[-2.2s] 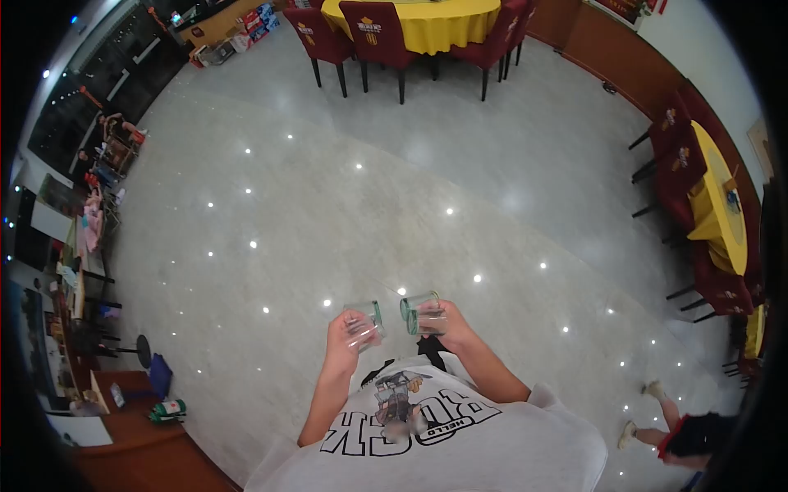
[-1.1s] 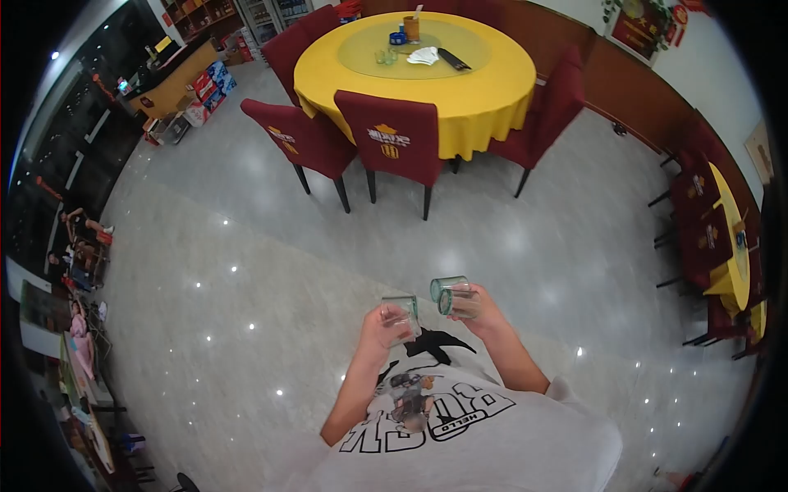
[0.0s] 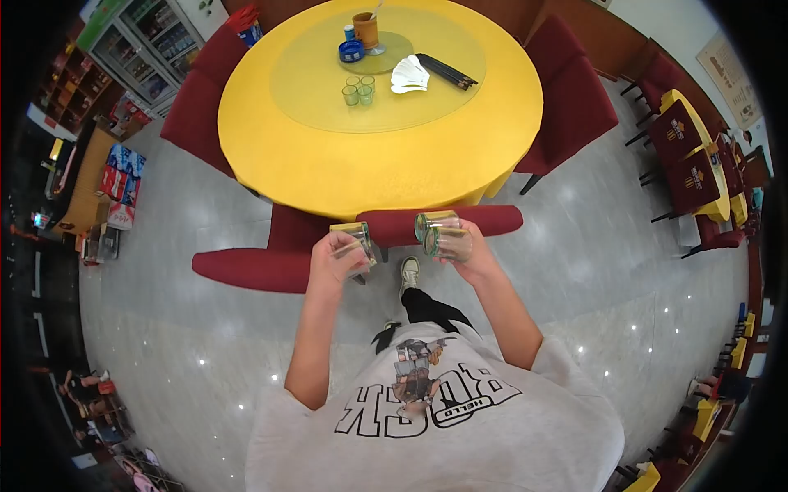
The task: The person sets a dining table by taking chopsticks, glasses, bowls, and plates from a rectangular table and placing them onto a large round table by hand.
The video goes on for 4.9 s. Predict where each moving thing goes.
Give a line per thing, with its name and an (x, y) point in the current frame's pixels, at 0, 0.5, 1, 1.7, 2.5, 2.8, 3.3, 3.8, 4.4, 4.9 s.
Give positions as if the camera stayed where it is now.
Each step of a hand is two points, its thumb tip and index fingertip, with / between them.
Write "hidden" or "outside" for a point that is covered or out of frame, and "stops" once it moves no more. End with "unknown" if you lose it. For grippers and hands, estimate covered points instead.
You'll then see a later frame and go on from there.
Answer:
clear green-rimmed glass: (351, 242) (324, 136) (325, 103) (343, 99) (350, 81) (350, 82) (347, 82) (350, 80) (353, 76) hidden
pair of clear green-rimmed glasses: (441, 235) (390, 131) (369, 118) (364, 116) (367, 96) stops
left hand: (362, 249)/(353, 243) (333, 163)/(327, 159) (329, 122)/(332, 119) (346, 114)/(348, 114) (351, 97)/(353, 96) (350, 98)/(353, 96) (348, 98)/(350, 96) (349, 97)/(349, 93) (321, 148)/(320, 160) (584, 286)/(574, 287)
right hand: (439, 231)/(434, 226) (383, 132)/(384, 129) (367, 120)/(368, 118) (367, 116)/(366, 116) (371, 98)/(370, 97) (371, 99)/(370, 97) (370, 99)/(369, 98) (367, 94)/(364, 88) (436, 186)/(441, 185) (586, 352)/(586, 356)

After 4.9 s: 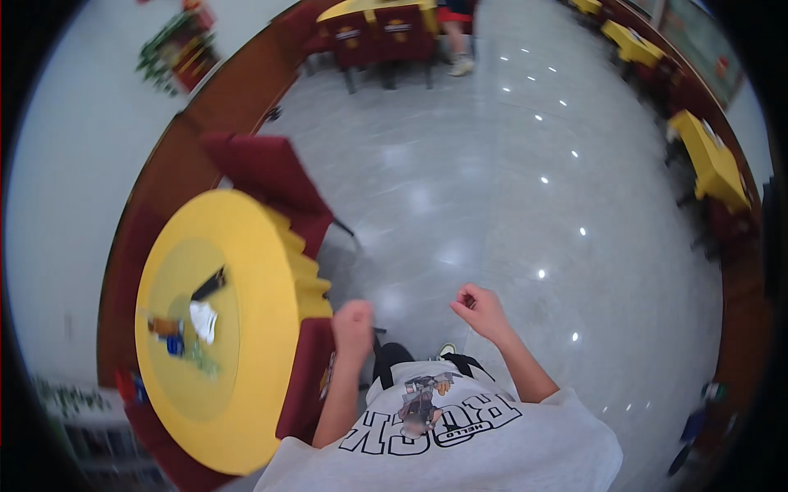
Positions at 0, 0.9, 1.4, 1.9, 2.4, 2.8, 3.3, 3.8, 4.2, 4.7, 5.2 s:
left hand: (367, 304)/(367, 313) (630, 196)/(631, 196) (680, 194)/(679, 193) (691, 164)/(691, 164) (695, 157)/(695, 159) (688, 137)/(686, 136) (687, 114)/(687, 114) (705, 128)/(706, 130) (713, 131)/(713, 131) (717, 147)/(715, 149) (714, 153)/(714, 155)
right hand: (454, 305)/(462, 303) (640, 256)/(643, 255) (693, 202)/(694, 200) (697, 192)/(697, 191) (702, 184)/(702, 185) (705, 139)/(705, 138) (704, 140)/(704, 141) (714, 145)/(714, 149) (722, 149)/(722, 154) stops

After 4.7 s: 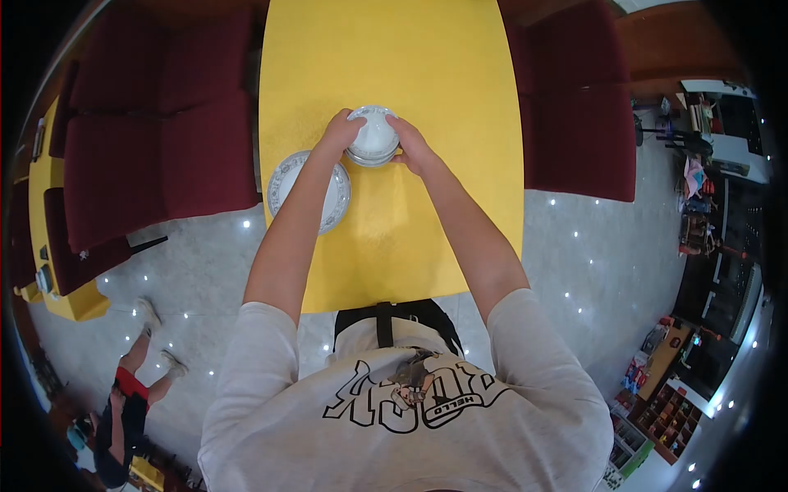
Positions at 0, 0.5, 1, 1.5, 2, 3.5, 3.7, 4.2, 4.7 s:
stack of white patterned bowls: (371, 134) (421, 193) (435, 239) (425, 249) (558, 341) (577, 432) (586, 436) (593, 434) (589, 441)
left hand: (366, 121)/(357, 115) (415, 180)/(407, 166) (431, 236)/(422, 218) (415, 247)/(420, 234) (558, 349)/(572, 312) (584, 434)/(580, 431) (593, 437)/(591, 434) (598, 434)/(596, 432) (593, 442)/(590, 441)
right hand: (387, 121)/(384, 119) (433, 192)/(433, 179) (447, 243)/(447, 227) (441, 258)/(434, 237) (566, 359)/(590, 325) (575, 440)/(575, 436) (584, 442)/(585, 437) (592, 440)/(593, 437) (588, 446)/(586, 445)

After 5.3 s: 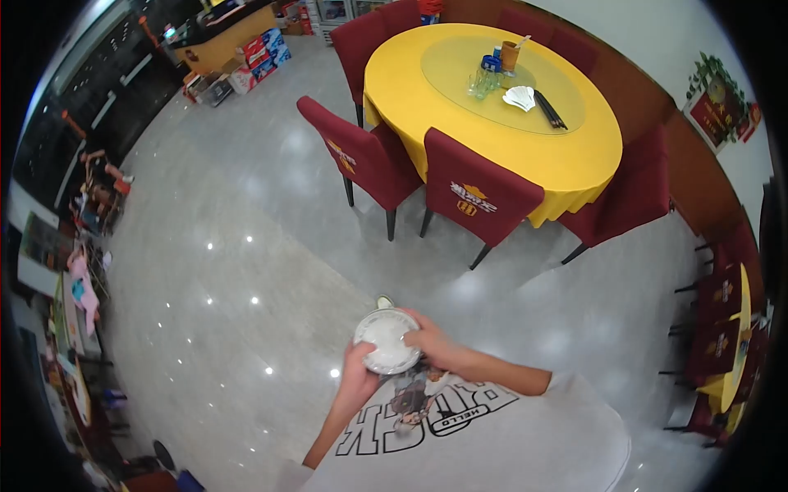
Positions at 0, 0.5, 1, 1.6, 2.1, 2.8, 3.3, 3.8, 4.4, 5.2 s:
stack of white patterned bowls: (388, 341) (352, 154) (293, 95) (288, 56) (328, 33) (402, 29) (460, 47) (472, 50) stops
left hand: (374, 351)/(379, 328) (340, 167)/(349, 162) (285, 105)/(292, 105) (282, 63)/(293, 65) (321, 38)/(329, 42) (399, 31)/(409, 37) (456, 49)/(463, 54) (468, 52)/(474, 58) (474, 52)/(476, 58) (365, 37)/(359, 35)
right hand: (406, 343)/(390, 315) (367, 166)/(365, 152) (303, 105)/(301, 101) (293, 64)/(301, 63) (328, 41)/(336, 42) (401, 36)/(413, 39) (459, 54)/(469, 58) (473, 56)/(480, 59) (476, 53)/(481, 59) (382, 52)/(383, 54)

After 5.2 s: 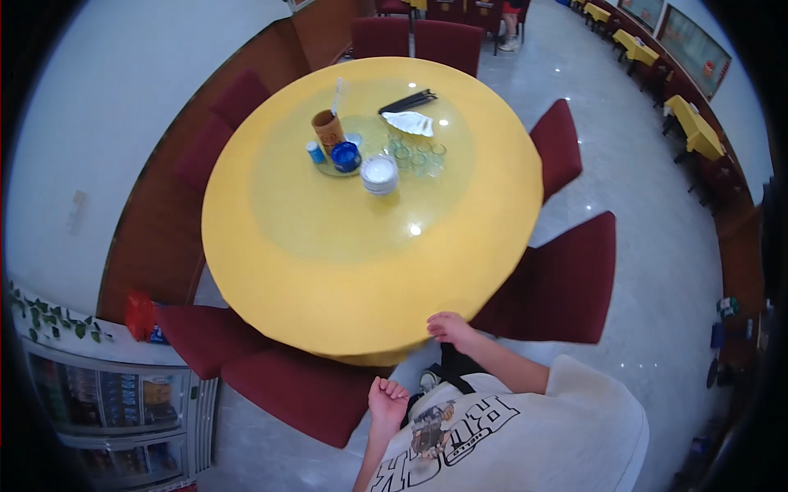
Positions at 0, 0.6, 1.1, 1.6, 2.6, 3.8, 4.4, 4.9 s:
left hand: (376, 379)/(381, 390) (497, 346)/(501, 360) (643, 356)/(643, 359) (681, 315)/(681, 316) (697, 197)/(697, 199) (686, 128)/(685, 128) (683, 133)/(681, 134) (651, 103)/(652, 105)
right hand: (431, 322)/(428, 322) (517, 396)/(513, 387) (648, 386)/(646, 383) (672, 341)/(670, 339) (710, 193)/(708, 192) (706, 138)/(704, 138) (695, 138)/(694, 139) (685, 109)/(684, 109)

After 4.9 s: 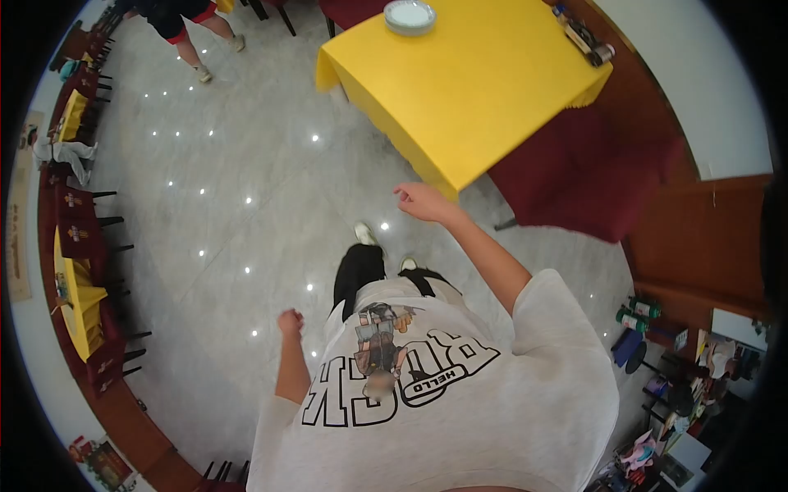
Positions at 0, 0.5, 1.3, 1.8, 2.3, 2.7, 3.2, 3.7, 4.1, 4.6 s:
stack of white patterned plates: (410, 16) (410, 16) (388, 31) (379, 40) (369, 46) (385, 70) (411, 65) (257, 138) (240, 200) (188, 351)
left hand: (292, 310)/(298, 310) (267, 211)/(268, 215) (375, 44)/(360, 53) (367, 52)/(364, 62) (356, 62)/(355, 66) (375, 95)/(365, 100) (417, 88)/(409, 100) (299, 118)/(297, 135) (264, 215)/(267, 224) (215, 350)/(221, 354)
right hand: (402, 208)/(398, 195) (398, 117)/(399, 117) (409, 31)/(417, 34) (398, 51)/(404, 56) (384, 66)/(393, 63) (391, 77)/(385, 74) (399, 73)/(385, 80) (276, 105)/(264, 120) (243, 204)/(240, 214) (194, 338)/(194, 342)

